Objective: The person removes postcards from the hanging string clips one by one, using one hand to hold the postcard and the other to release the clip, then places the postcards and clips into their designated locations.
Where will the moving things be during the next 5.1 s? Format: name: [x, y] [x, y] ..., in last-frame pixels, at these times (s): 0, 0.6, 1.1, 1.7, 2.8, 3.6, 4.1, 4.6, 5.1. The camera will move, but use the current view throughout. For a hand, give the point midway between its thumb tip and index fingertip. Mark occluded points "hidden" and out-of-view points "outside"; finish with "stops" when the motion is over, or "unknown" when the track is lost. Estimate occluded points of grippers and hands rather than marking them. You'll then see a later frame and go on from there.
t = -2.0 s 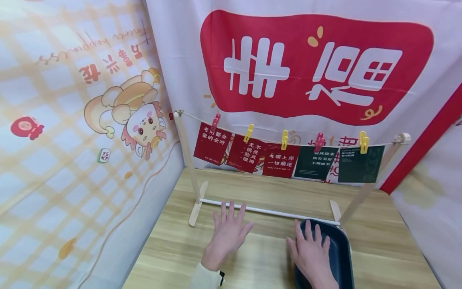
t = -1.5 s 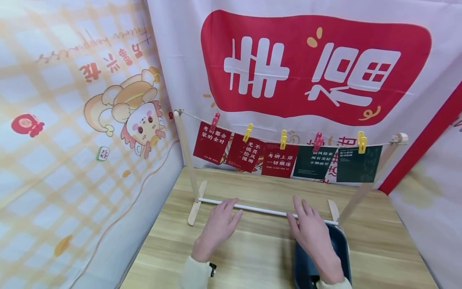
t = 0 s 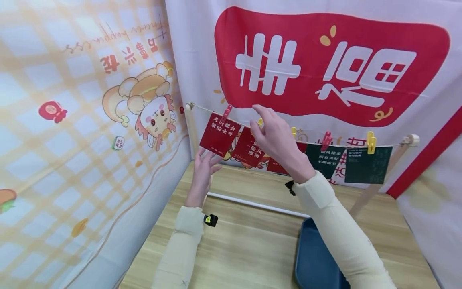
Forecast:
red postcard with horizontal text: [219, 135] [219, 135] [220, 139] [220, 141] [219, 143] [218, 141] [216, 143] [214, 146] [211, 151]
red clothespin: [227, 113] [227, 113] [226, 115] [225, 116] [224, 119] [226, 116] [229, 107] [232, 104] [236, 105]
left hand: [205, 149] [207, 149] [208, 156] [207, 158] [206, 159] [206, 159] [203, 161] [202, 165] [200, 170]
right hand: [244, 115] [233, 107] [225, 108] [222, 110] [221, 114] [222, 108] [228, 99] [231, 97] [235, 100]

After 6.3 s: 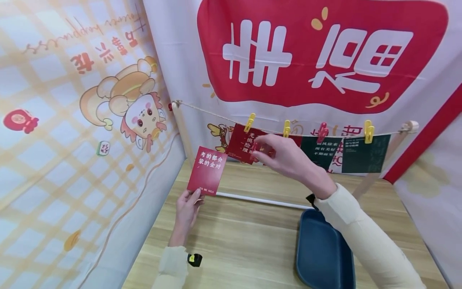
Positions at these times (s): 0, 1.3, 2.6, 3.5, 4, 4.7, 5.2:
red postcard with horizontal text: [207, 171] [205, 188] [212, 215] [214, 227] [214, 231] [213, 232] [214, 235]
red clothespin: [254, 153] [295, 205] [314, 223] hidden hidden hidden hidden
left hand: [197, 188] [200, 205] [203, 229] [203, 240] [201, 245] [197, 252] [195, 253]
right hand: [250, 152] [289, 203] [308, 222] [314, 232] stops

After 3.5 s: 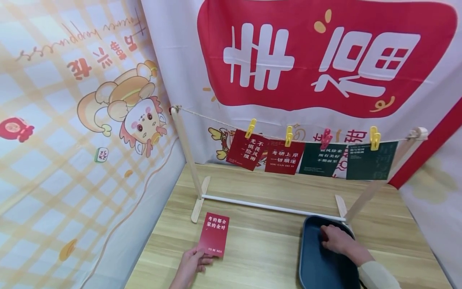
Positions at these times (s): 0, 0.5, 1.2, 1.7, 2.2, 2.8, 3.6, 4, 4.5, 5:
left hand: [204, 247] [201, 252] [197, 260] [195, 260] [195, 244] [199, 219] [204, 197] [208, 186] [210, 170] [216, 162]
right hand: [318, 239] [320, 240] [318, 239] [318, 238] [314, 224] [322, 192] [323, 156] [314, 141] [299, 127] [278, 124]

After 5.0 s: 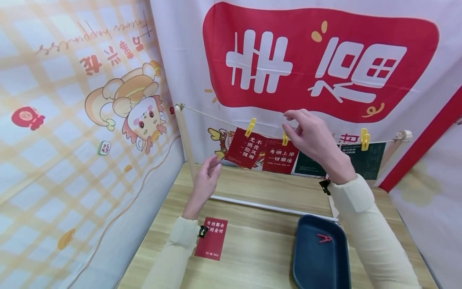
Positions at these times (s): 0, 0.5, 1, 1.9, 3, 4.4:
yellow clothespin: [250, 128] [250, 128] [250, 128] [250, 129] [249, 131] [256, 117]
left hand: [216, 160] [224, 149] [228, 148] [228, 154] [228, 157] [227, 157]
right hand: [277, 123] [259, 126] [254, 123] [247, 121] [243, 126] [253, 110]

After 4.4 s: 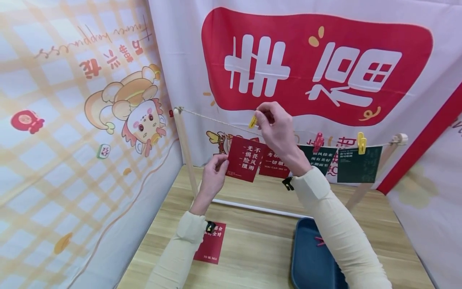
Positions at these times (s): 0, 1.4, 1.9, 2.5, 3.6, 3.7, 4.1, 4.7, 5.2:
red postcard with vertical text: [244, 159] [237, 169] [232, 176] [229, 186] [223, 199] [222, 202] [219, 206] [218, 220] [214, 227]
yellow clothespin: [254, 120] [261, 131] [267, 148] [279, 168] [292, 195] [293, 199] [298, 212] [303, 230] [304, 238]
left hand: [225, 159] [219, 170] [215, 179] [211, 187] [206, 203] [205, 205] [202, 209] [203, 220] [200, 229]
right hand: [251, 113] [258, 129] [263, 146] [274, 167] [284, 195] [285, 198] [290, 208] [293, 226] [294, 234]

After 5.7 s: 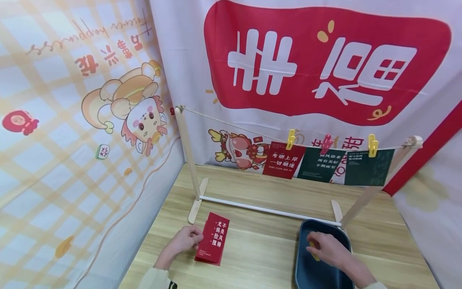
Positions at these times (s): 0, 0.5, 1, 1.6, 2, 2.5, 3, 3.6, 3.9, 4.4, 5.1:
yellow clothespin: [314, 250] [317, 250] hidden hidden hidden [325, 259] stops
left hand: [199, 237] [199, 239] [197, 240] [197, 239] [196, 240] [195, 240] [194, 239] [198, 230] [201, 220] [209, 211] [221, 198]
right hand: [302, 245] [306, 248] [311, 251] [312, 253] [313, 252] [316, 249] [315, 244] [312, 221] [315, 207] [316, 189] [311, 169]

